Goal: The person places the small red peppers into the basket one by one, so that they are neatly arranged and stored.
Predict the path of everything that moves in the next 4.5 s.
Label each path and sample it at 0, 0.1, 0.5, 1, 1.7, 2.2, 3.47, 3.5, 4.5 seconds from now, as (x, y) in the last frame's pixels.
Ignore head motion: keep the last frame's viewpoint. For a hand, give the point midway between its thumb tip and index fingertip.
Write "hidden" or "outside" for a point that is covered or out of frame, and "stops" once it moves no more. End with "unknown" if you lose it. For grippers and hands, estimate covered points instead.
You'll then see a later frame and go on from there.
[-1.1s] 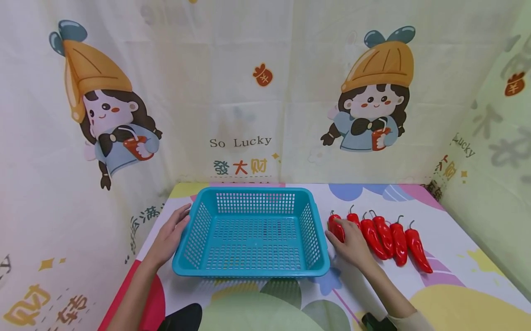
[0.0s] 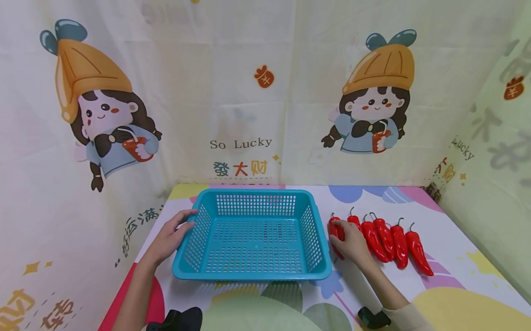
small red pepper: (336, 235) (336, 235) (337, 235) (340, 228) (337, 215) (327, 211) (289, 219) (289, 219) (264, 228)
right hand: (333, 235) (333, 235) (334, 234) (339, 227) (337, 213) (326, 208) (285, 215) (284, 215) (258, 225)

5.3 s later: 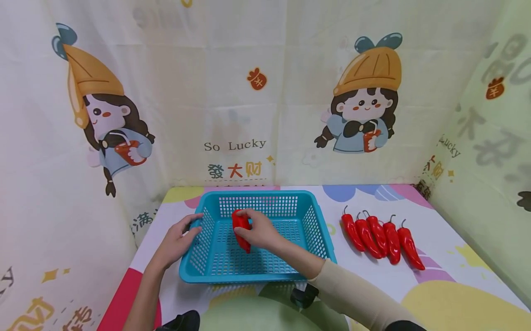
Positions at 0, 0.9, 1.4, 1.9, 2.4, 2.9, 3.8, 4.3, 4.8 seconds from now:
small red pepper: (241, 230) (227, 238) (221, 250) stops
right hand: (234, 225) (220, 231) (218, 238) (221, 229) (227, 220) (240, 218) (260, 235) (270, 238) (290, 231)

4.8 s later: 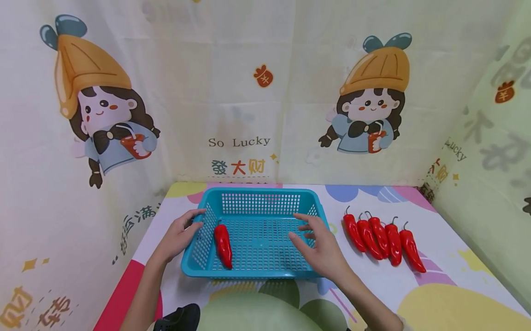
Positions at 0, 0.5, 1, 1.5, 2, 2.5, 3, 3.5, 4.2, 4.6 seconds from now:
small red pepper: (354, 233) (354, 233) (354, 233) (354, 233) (354, 233) (350, 226) (347, 226) (344, 226) (343, 226) (344, 220)
right hand: (292, 229) (313, 220) (329, 216) (342, 216) (347, 221) (349, 223) (346, 226) (344, 228) (343, 227) (345, 220)

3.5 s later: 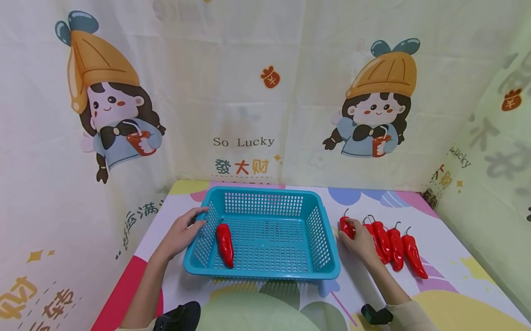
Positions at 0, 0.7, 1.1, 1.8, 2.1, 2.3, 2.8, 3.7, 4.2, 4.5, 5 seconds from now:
small red pepper: (348, 229) (347, 228) (348, 223) (341, 215) (338, 213) (336, 211) (328, 209) (305, 211) (292, 213) (284, 215) (276, 220)
right hand: (346, 231) (346, 230) (348, 223) (341, 214) (339, 212) (336, 210) (326, 209) (303, 211) (290, 214) (282, 217) (273, 219)

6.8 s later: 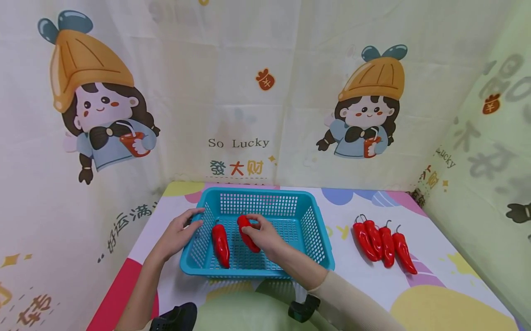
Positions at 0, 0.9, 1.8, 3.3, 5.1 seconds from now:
small red pepper: (248, 234) (235, 249) stops
right hand: (242, 225) (240, 229) (249, 225) (282, 217) (333, 215)

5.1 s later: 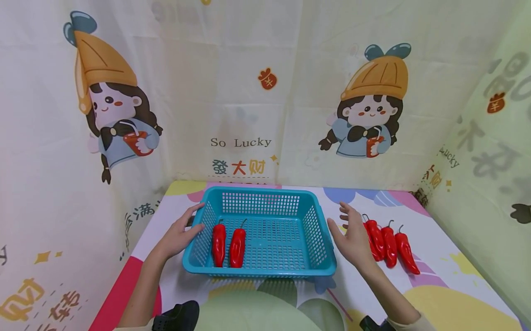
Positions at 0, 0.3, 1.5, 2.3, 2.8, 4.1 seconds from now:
small red pepper: (371, 245) (369, 241) (362, 231) (362, 231) (357, 233) (355, 229)
right hand: (335, 215) (341, 216) (365, 226) (364, 229) (357, 236) (354, 230)

